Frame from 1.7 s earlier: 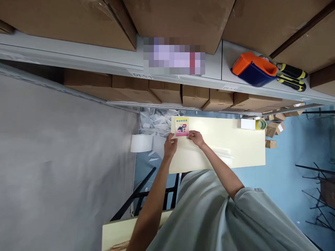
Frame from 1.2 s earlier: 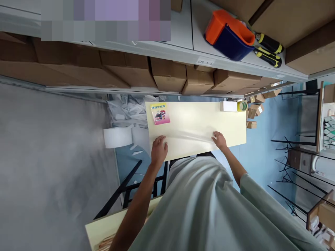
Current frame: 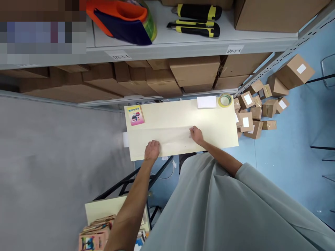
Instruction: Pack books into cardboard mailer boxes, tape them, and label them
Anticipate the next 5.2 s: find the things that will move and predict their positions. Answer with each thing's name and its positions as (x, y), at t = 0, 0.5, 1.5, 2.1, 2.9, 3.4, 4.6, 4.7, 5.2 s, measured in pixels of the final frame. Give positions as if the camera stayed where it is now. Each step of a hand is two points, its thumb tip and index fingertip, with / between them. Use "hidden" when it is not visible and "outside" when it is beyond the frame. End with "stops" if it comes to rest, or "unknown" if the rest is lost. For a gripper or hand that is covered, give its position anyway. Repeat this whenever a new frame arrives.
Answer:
small yellow and pink book: (136, 116) (136, 116) (136, 116) (136, 116) (136, 116) (136, 116) (207, 133) stops
translucent white foam wrap: (167, 139) (173, 136) (176, 132) (174, 136) stops
left hand: (157, 145)/(160, 146) (171, 145)/(175, 145) (175, 145)/(154, 132) (175, 143)/(153, 132) (142, 130)/(141, 128) (129, 121)/(132, 121) (203, 137)/(202, 139) stops
right hand: (190, 128)/(190, 132) (210, 123)/(209, 127) (205, 118)/(206, 118) (187, 31)/(183, 19) (136, 120)/(134, 117) (138, 126)/(138, 121) (213, 134)/(213, 133) (213, 133)/(216, 131) (217, 131)/(216, 132)

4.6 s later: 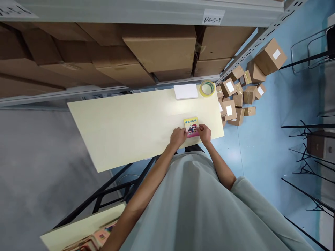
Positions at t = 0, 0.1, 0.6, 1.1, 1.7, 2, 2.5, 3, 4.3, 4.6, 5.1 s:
small yellow and pink book: (192, 127) (192, 127) (191, 127) (192, 126) (181, 127) (178, 128) (178, 127) (169, 130) (161, 133) (149, 137) (146, 138)
translucent white foam wrap: (154, 138) (154, 138) (154, 136) (156, 134) (173, 124) (178, 126) (178, 127) (171, 127) (166, 131) (157, 134) (155, 135)
left hand: (187, 132)/(186, 134) (187, 132)/(186, 134) (187, 132)/(186, 133) (187, 131)/(186, 132) (181, 132)/(181, 131) (171, 132)/(172, 132) (170, 132)/(169, 131) (165, 131)/(168, 132) (153, 139)/(156, 134) (144, 139)/(148, 137) (134, 144)/(139, 142)
right hand: (197, 128)/(198, 126) (198, 127)/(200, 125) (201, 125)/(200, 125) (198, 124)/(201, 124) (182, 130)/(180, 132) (189, 127)/(189, 126) (183, 128)/(185, 126) (168, 134)/(169, 132) (167, 135)/(167, 133) (148, 143)/(148, 140) (164, 143)/(163, 141)

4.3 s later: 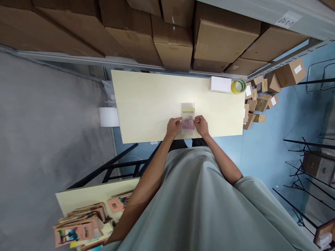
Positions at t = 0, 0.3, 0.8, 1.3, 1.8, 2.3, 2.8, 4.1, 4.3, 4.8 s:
small yellow and pink book: (188, 119) (179, 119) (173, 120) (173, 120) (174, 121) (192, 119) stops
translucent white foam wrap: (187, 119) (178, 119) (173, 120) (173, 120) (174, 121) (192, 119) (192, 119) (191, 117) (191, 117) (189, 119)
left hand: (180, 123)/(182, 118) (175, 120)/(177, 119) (163, 123)/(166, 122) (164, 124)/(166, 121) (168, 124)/(167, 122) (185, 122)/(184, 120) (187, 121)/(187, 123) (185, 123)/(186, 124) (185, 123)/(183, 126) (182, 120)/(181, 123)
right hand: (195, 121)/(195, 119) (180, 124)/(180, 121) (190, 128)/(189, 126) (187, 124)/(186, 122) (178, 121)/(180, 123) (202, 119)/(200, 119) (206, 125)/(203, 127) (194, 123)/(188, 120) (193, 125)/(187, 121) (213, 56)/(215, 40)

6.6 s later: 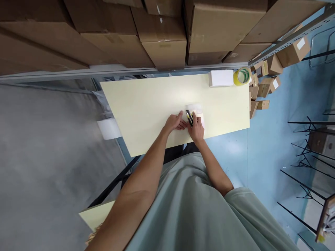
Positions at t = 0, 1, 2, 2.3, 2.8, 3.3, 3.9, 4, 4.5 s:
translucent white foam wrap: (195, 116) (196, 117) (194, 121) (193, 123) (194, 123) (192, 122) (193, 121) (195, 121) (195, 118)
slim yellow and black utility knife: (189, 118) (188, 114) (192, 138) (192, 143) (206, 119) outside outside stops
left hand: (184, 111)/(186, 125) (179, 106)/(183, 120) (181, 106)/(183, 119) (181, 106)/(182, 119) (180, 107)/(184, 121) (183, 122)/(182, 122) (185, 124)/(182, 124) (186, 125)/(183, 125) (190, 125)/(189, 126)
right hand: (190, 122)/(193, 113) (187, 120)/(186, 111) (194, 145)/(191, 135) (195, 150)/(192, 141) (208, 124)/(206, 111) outside (210, 104)/(206, 100) (205, 120)/(204, 116) (200, 119)/(205, 120)

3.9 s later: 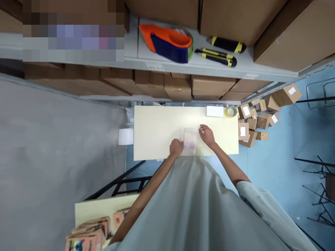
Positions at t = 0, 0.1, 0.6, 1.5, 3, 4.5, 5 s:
small yellow and pink book: (189, 141) (190, 141) (190, 139) (189, 141) (165, 141) (139, 132) (141, 124)
translucent white foam wrap: (189, 141) (190, 141) (190, 138) (191, 139) (166, 137) (140, 131) (142, 124)
left hand: (182, 143)/(180, 143) (183, 143)/(180, 143) (186, 144)/(185, 145) (179, 137)/(185, 138) (166, 152)/(167, 147) (130, 134)/(133, 131) (136, 127)/(137, 124)
right hand: (200, 129)/(199, 126) (198, 141)/(197, 138) (194, 140)/(197, 141) (194, 143)/(202, 145) (162, 149)/(169, 146) (143, 129)/(149, 129) (142, 122)/(145, 123)

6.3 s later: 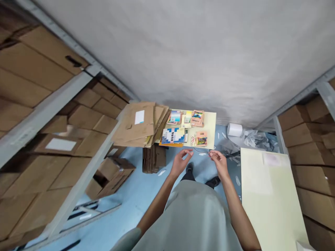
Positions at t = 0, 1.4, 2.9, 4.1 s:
brown cardboard mailer box: (136, 122) (95, 123) outside outside
left hand: (192, 153)/(189, 156) (118, 141)/(120, 144) (268, 195)/(269, 192) (287, 193)/(286, 193)
right hand: (210, 153)/(210, 152) (132, 134)/(139, 135) outside outside

